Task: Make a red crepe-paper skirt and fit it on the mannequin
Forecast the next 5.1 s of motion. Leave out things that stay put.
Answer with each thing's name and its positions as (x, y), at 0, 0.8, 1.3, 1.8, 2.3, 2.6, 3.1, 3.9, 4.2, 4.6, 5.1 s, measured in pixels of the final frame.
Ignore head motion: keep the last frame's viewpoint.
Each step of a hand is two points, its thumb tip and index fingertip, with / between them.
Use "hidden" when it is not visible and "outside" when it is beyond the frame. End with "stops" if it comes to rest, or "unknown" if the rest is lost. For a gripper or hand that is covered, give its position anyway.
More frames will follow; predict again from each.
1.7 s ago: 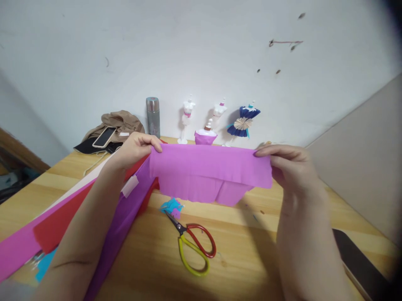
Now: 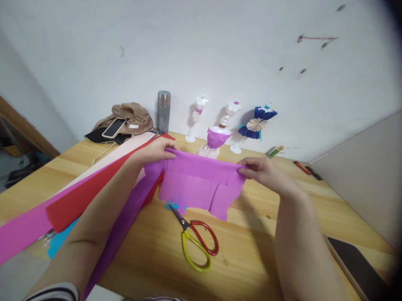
magenta crepe-paper sheet: (201, 183) (206, 176) (207, 179) (207, 178) (204, 187) (210, 206) (179, 185) (152, 165) (151, 159) (133, 149) (135, 144)
blue paper scraps: (175, 207) (175, 207) (175, 207) (175, 207) (175, 207) (175, 207) (175, 207) (175, 207) (175, 207) (171, 198) (182, 201)
small magenta paper scrap: (184, 209) (184, 209) (184, 209) (184, 209) (184, 209) (184, 209) (184, 209) (184, 209) (184, 209) (184, 209) (173, 202)
left hand: (175, 157)/(179, 156) (178, 153)/(180, 151) (181, 150)/(182, 146) (180, 149)/(180, 146) (180, 159)/(176, 158) (168, 179)/(165, 176) (152, 153)/(151, 155) (138, 125)/(136, 127) (130, 121)/(126, 125) (126, 116)/(123, 121) (124, 109)/(127, 112)
right hand: (236, 170)/(238, 173) (242, 163)/(243, 167) (245, 159)/(247, 162) (244, 157)/(248, 162) (255, 178)/(257, 183) (267, 195)/(265, 202) (225, 201)/(235, 213) (186, 190)/(189, 199) (188, 185)/(187, 185) (180, 202)/(172, 206) (184, 196)/(175, 202)

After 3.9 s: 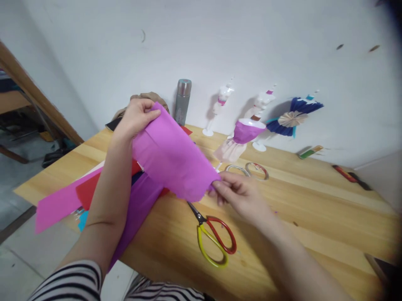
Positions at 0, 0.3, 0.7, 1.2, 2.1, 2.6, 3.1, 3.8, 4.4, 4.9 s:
magenta crepe-paper sheet: (173, 156) (169, 150) (153, 139) (156, 133) (176, 179) (176, 180) (177, 179) (177, 179) (179, 176) (180, 176)
blue paper scraps: (198, 199) (198, 199) (189, 190) (200, 195) hidden hidden hidden hidden hidden hidden
small magenta paper scrap: (204, 204) (204, 204) (204, 204) (195, 195) hidden hidden hidden hidden hidden hidden
left hand: (159, 113)/(157, 116) (151, 109)/(147, 114) (148, 103)/(144, 108) (147, 95)/(150, 99) (175, 119)/(171, 124) (172, 131)/(167, 132) (176, 133)/(172, 134) (176, 129)/(171, 132) (175, 123)/(169, 125) (173, 126)/(172, 127)
right hand: (209, 184)/(211, 194) (209, 180)/(207, 180) (197, 195)/(188, 198) (202, 190)/(192, 195) (204, 187)/(209, 188) (202, 187)/(212, 192) (202, 189)/(213, 194) (204, 190)/(215, 196) (213, 191)/(227, 199) (214, 189)/(224, 193)

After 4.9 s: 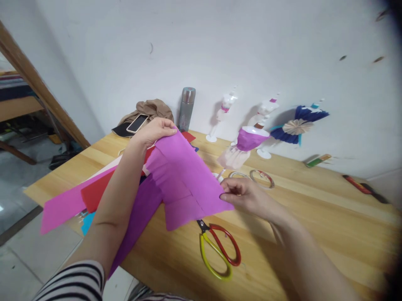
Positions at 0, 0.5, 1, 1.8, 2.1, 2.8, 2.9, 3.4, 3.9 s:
magenta crepe-paper sheet: (183, 181) (184, 177) (186, 175) (188, 176) (193, 177) (194, 179) (195, 179) (226, 178) (248, 186)
right hand: (217, 195)/(228, 200) (222, 190)/(225, 197) (219, 183)/(227, 194) (219, 182)/(228, 193) (221, 181)/(228, 191) (222, 181)/(230, 192) (223, 181)/(230, 192) (258, 181)/(261, 189) (299, 158)/(303, 164)

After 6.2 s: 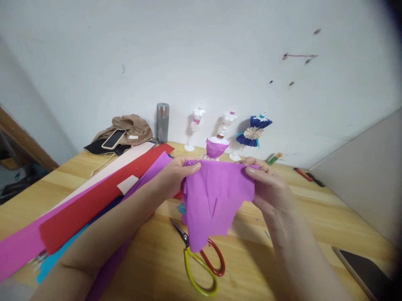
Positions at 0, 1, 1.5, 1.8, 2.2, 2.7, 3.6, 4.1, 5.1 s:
magenta crepe-paper sheet: (214, 197) (211, 207) (217, 212) (215, 216) (219, 214) (222, 196) (204, 188) (204, 184) (184, 223)
left hand: (208, 167)/(209, 170) (210, 171)/(219, 176) (211, 176)/(217, 170) (214, 173)/(219, 178) (207, 167)/(207, 171) (193, 191)/(193, 188) (174, 168)/(171, 163) (175, 167)/(172, 164) (157, 184)/(158, 183)

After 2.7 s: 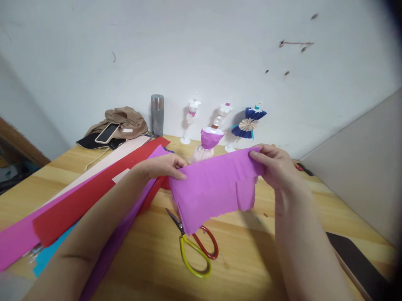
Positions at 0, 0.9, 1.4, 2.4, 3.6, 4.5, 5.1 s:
magenta crepe-paper sheet: (215, 186) (199, 178) (199, 174) (179, 213) (180, 195) stops
left hand: (187, 182)/(188, 179) (169, 160)/(166, 155) (170, 159)/(167, 156) (153, 177)/(153, 175) (159, 164)/(153, 163) (156, 163)/(151, 163) (155, 166)/(151, 165)
right hand: (246, 154)/(251, 154) (240, 172)/(241, 168) (239, 166)/(241, 167) (221, 201)/(226, 201) (215, 189)/(221, 191) (223, 194)/(232, 201) (220, 191)/(230, 196)

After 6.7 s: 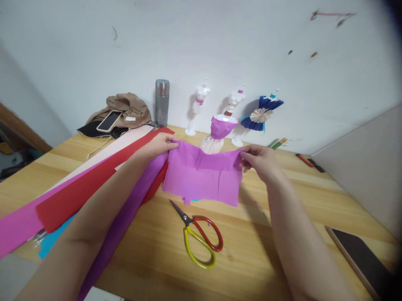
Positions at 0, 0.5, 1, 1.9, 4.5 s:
magenta crepe-paper sheet: (203, 174) (199, 170) (209, 163) (205, 204) (147, 176)
red and yellow handled scissors: (197, 232) (197, 232) (197, 232) (197, 232) (182, 248)
left hand: (179, 146)/(178, 147) (176, 147)/(175, 145) (180, 133)/(178, 134) (171, 161)/(168, 160) (143, 132)/(143, 137)
right hand: (237, 154)/(239, 155) (238, 166)/(235, 160) (254, 152)/(257, 158) (262, 203)/(268, 208) (195, 244)/(187, 241)

